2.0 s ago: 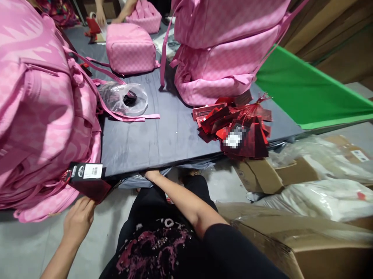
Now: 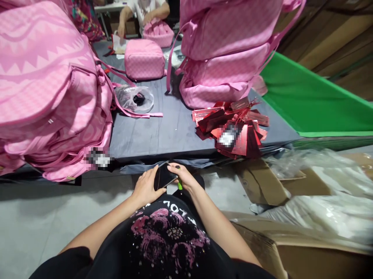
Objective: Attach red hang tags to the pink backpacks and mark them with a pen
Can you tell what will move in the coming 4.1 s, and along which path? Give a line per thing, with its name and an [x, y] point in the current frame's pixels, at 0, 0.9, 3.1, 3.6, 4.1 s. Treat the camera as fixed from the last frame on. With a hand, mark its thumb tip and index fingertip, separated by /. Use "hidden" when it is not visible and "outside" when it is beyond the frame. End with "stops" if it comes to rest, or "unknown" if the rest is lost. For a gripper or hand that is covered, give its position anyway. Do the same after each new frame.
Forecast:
black smartphone: [166, 175] [147, 175] hidden hidden hidden
pink patterned backpack: [44, 78] [44, 78] [16, 83] outside [168, 153]
green pen: [180, 184] [178, 175] hidden hidden [199, 163]
left hand: [164, 190]/[157, 165] [142, 172]/[144, 173] [84, 92]/[68, 86] unknown

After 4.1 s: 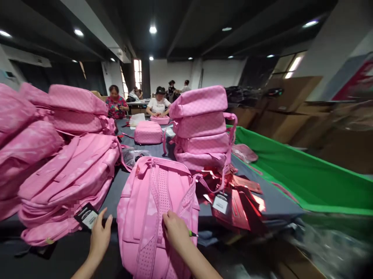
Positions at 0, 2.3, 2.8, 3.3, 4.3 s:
pink patterned backpack: [157, 213] [145, 190] [145, 211] [150, 214] [143, 212]
green pen: [191, 233] hidden hidden [181, 209] [179, 213]
left hand: [112, 204]/[110, 196] [120, 200]/[119, 197] [110, 214]/[105, 211] [120, 214]/[118, 200] [164, 192]/[161, 190]

